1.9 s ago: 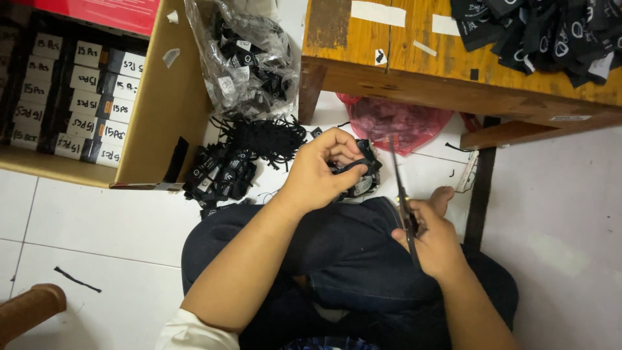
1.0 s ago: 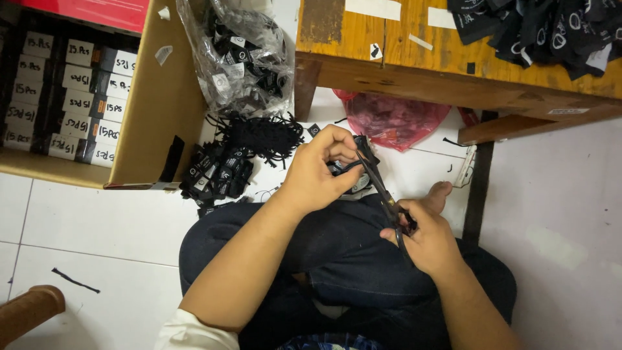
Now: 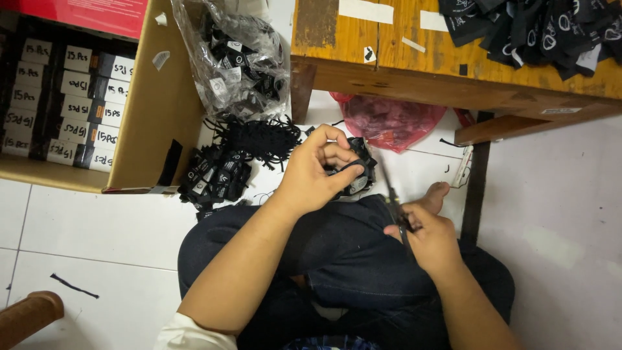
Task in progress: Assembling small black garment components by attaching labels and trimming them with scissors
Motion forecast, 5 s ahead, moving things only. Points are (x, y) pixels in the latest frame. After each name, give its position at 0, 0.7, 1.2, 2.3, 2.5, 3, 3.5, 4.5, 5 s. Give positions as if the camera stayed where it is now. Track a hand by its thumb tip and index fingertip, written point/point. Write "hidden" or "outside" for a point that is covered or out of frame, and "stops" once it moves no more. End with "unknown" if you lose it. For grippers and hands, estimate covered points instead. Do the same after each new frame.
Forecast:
large black tailor scissors: (394, 202) (412, 186) (410, 188) (457, 177) (483, 186) (469, 182) (457, 173) (408, 179) (363, 181)
bundle of black labels on cord: (354, 162) (348, 155) (352, 150) (374, 187) (374, 190) (378, 189) (377, 189) (253, 117) (202, 167)
left hand: (357, 170)/(345, 148) (352, 147)/(354, 140) (356, 155)/(349, 118) (392, 203)/(384, 182) (385, 201)/(385, 184) (381, 194)/(380, 183) (371, 197)/(376, 179) (248, 125)/(243, 107) (194, 165)/(195, 154)
right hand: (385, 231)/(401, 213) (397, 216)/(404, 209) (393, 218)/(401, 208) (379, 202)/(406, 185) (388, 202)/(415, 187) (380, 201)/(402, 179) (380, 198)/(398, 174) (380, 209)/(389, 184) (363, 203)/(383, 179)

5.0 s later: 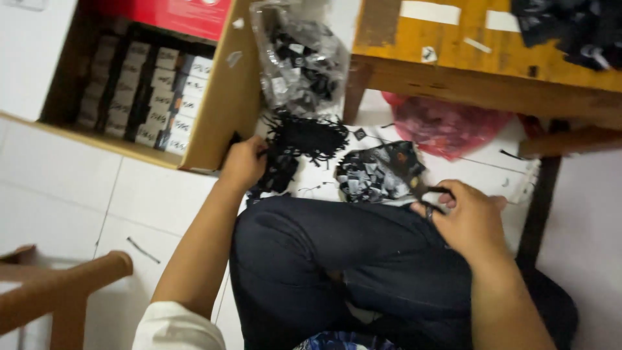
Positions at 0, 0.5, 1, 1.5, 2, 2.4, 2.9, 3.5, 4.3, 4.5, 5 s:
large black tailor scissors: (418, 187) (498, 182) (492, 173) (482, 181) (489, 189) stops
stack of small black fabric labels: hidden hidden hidden hidden (393, 166) (404, 166) (403, 168) (403, 162) (389, 138) (382, 134) (394, 137)
left hand: (262, 158)/(264, 149) (329, 162)/(322, 149) (371, 167)/(379, 155) (365, 163)/(368, 165) (387, 176)/(386, 170) (395, 175)/(401, 163) (393, 176)/(402, 168) (394, 162)/(401, 148) (378, 150)/(381, 141) (375, 148)/(383, 143) (383, 166)/(393, 144)
right hand: (416, 208)/(441, 188) (516, 215)/(523, 214) (496, 204)/(508, 209) (500, 197)/(517, 195) (413, 185)/(429, 161) (410, 166)/(413, 154) (398, 174)/(407, 159) (404, 174)/(420, 158) (411, 166)/(415, 158) (389, 194)/(384, 177) (388, 192)/(384, 180)

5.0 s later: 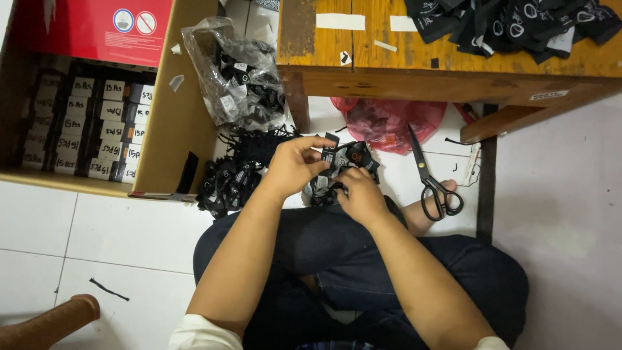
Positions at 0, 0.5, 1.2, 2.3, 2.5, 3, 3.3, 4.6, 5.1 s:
stack of small black fabric labels: (330, 140) (340, 165) (347, 155) (350, 161) stops
left hand: (326, 168)/(331, 147) (332, 174)/(346, 154) (343, 164)/(344, 141) (345, 170)/(346, 142) (349, 177)/(347, 141) (346, 175)/(349, 146) (343, 174)/(350, 147) (345, 161)/(343, 158) (346, 159)/(342, 156)
right hand: (341, 193)/(336, 182) (344, 186)/(346, 174) (349, 163)/(354, 152) (352, 162)/(354, 160) (353, 161)/(357, 157) (355, 161)/(358, 154) (358, 161)/(359, 156) (353, 161)/(355, 157) (342, 173)/(354, 151)

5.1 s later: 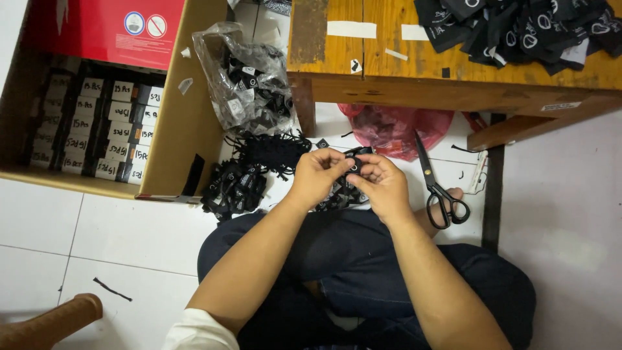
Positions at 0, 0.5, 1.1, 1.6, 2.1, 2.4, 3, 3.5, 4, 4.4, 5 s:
stack of small black fabric labels: (354, 166) (354, 167) (353, 162) (361, 165) (363, 165) (364, 161) (369, 159) (362, 159) (364, 160) (359, 160) (349, 173)
left hand: (351, 166)/(347, 162) (352, 165)/(349, 161) (348, 164)/(347, 160) (330, 194)/(335, 180) (324, 182)/(323, 183) (335, 176)/(332, 170) (339, 169)/(336, 158) (339, 176)/(345, 162) (339, 182)/(350, 159) (334, 166)/(336, 164) (339, 178)/(345, 162)
right hand: (346, 179)/(359, 158) (350, 177)/(360, 159) (358, 166)/(358, 160) (366, 164)/(366, 159) (369, 163)/(368, 158) (369, 164)/(369, 159) (373, 159)/(373, 156) (363, 166)/(365, 164) (366, 165)/(367, 163) (354, 173)/(359, 167) (349, 182)/(351, 177)

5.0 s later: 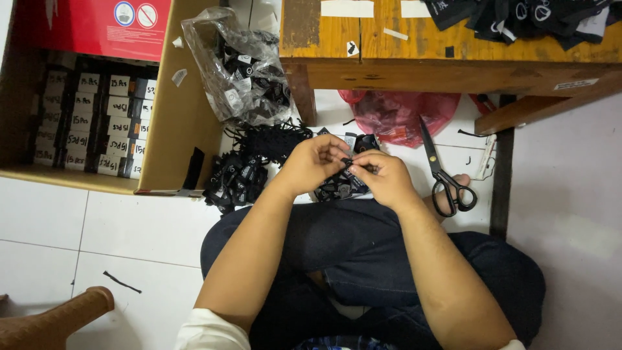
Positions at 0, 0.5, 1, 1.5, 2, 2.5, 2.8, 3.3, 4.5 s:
stack of small black fabric labels: (351, 160) (353, 153) (365, 149) (355, 154) (355, 153) (356, 152) (358, 155) (354, 155) (376, 144)
left hand: (341, 167)/(346, 149) (347, 159)/(343, 140) (343, 154)/(342, 139) (347, 162)/(347, 141) (349, 162)/(349, 142) (352, 159)/(353, 150) (353, 161)/(354, 151) (349, 158)/(352, 147) (335, 161)/(340, 158)
right hand: (352, 170)/(354, 165) (359, 161)/(360, 156) (371, 155)/(374, 156) (360, 160)/(362, 159) (359, 159)/(363, 156) (358, 157)/(360, 145) (357, 163)/(362, 152) (358, 163)/(363, 155) (382, 144)/(385, 143)

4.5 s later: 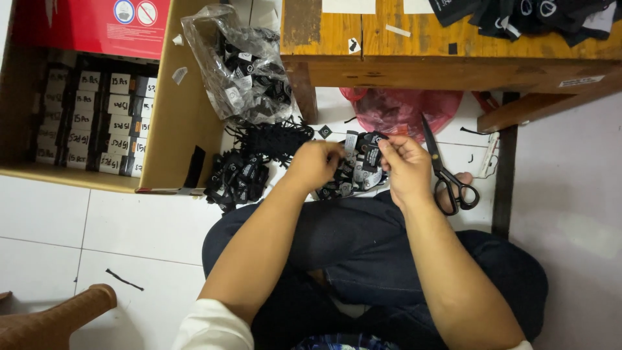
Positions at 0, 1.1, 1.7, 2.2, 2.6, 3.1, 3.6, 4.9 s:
stack of small black fabric labels: (376, 142) (361, 151) (361, 151) (370, 155) (380, 152) (396, 140) (399, 143) (364, 154)
left hand: (335, 159)/(341, 156) (348, 156)/(347, 150) (356, 162)/(355, 155) (361, 168)/(362, 150) (366, 179)/(367, 155) (329, 164)/(334, 156) (341, 155)/(346, 154) (352, 152)/(355, 148)
right hand: (382, 142)/(385, 141) (367, 153)/(372, 150) (362, 155)/(370, 144) (374, 147)/(373, 150) (387, 141)/(383, 152) (406, 137)/(402, 141) (407, 139)/(404, 144) (374, 148)/(374, 148)

